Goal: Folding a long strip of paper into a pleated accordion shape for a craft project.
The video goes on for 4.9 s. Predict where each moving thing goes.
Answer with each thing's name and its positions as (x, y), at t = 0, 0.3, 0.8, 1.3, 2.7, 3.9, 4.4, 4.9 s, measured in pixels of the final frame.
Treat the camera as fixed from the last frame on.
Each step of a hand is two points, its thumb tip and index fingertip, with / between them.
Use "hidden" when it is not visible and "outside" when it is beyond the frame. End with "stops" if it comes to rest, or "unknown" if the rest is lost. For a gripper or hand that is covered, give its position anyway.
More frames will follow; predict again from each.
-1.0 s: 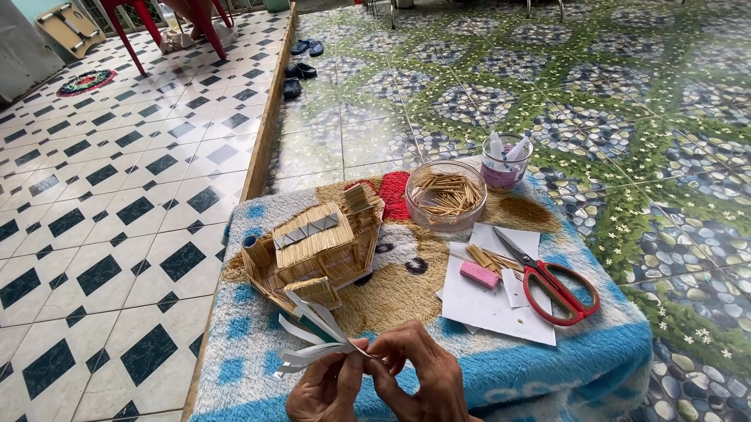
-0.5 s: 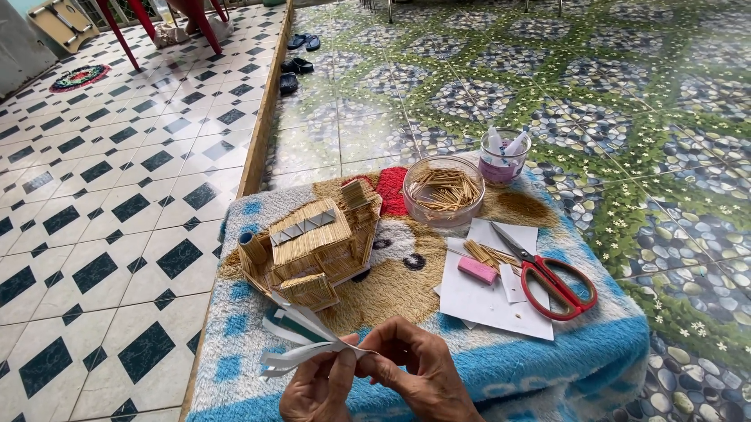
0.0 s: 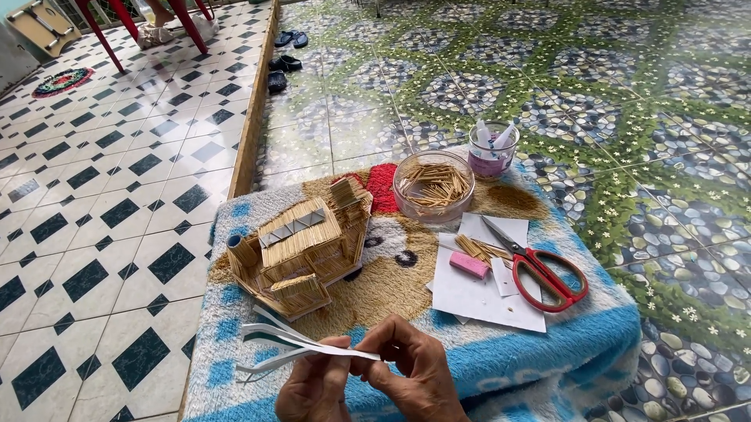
bundle of white paper strips: (296, 346) (298, 346) (311, 333) (309, 338) (301, 324) (308, 334) (314, 330) (315, 325)
left hand: (347, 352)/(347, 342) (344, 352)/(345, 342) (348, 350)/(349, 341) (349, 343)/(351, 336) (348, 350)/(342, 344) (353, 353)/(354, 349) (359, 354)/(360, 351) (356, 353)/(355, 347)
right hand: (360, 363)/(364, 357) (356, 354)/(360, 354) (361, 351)/(365, 351) (357, 343)/(367, 346) (362, 352)/(363, 354) (368, 349)/(370, 357) (370, 349)/(367, 360) (359, 352)/(365, 357)

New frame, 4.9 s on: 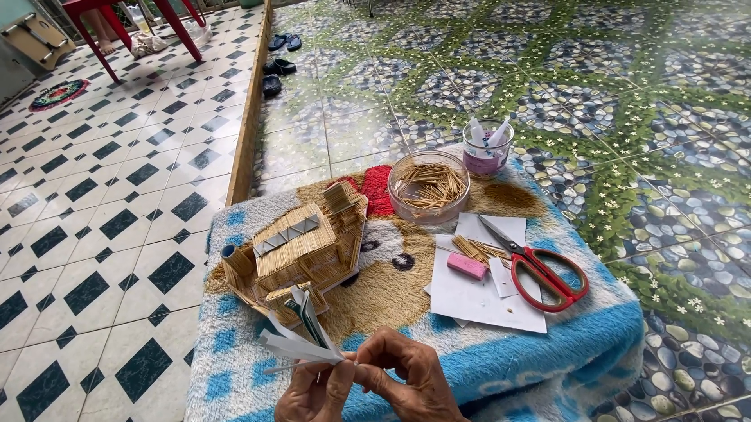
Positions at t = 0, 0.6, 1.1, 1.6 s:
bundle of white paper strips: (305, 338) (321, 335) (316, 345) (325, 344)
left hand: (349, 364)/(349, 357) (361, 373)/(365, 364) (357, 372)/(359, 369) (363, 370)/(357, 352)

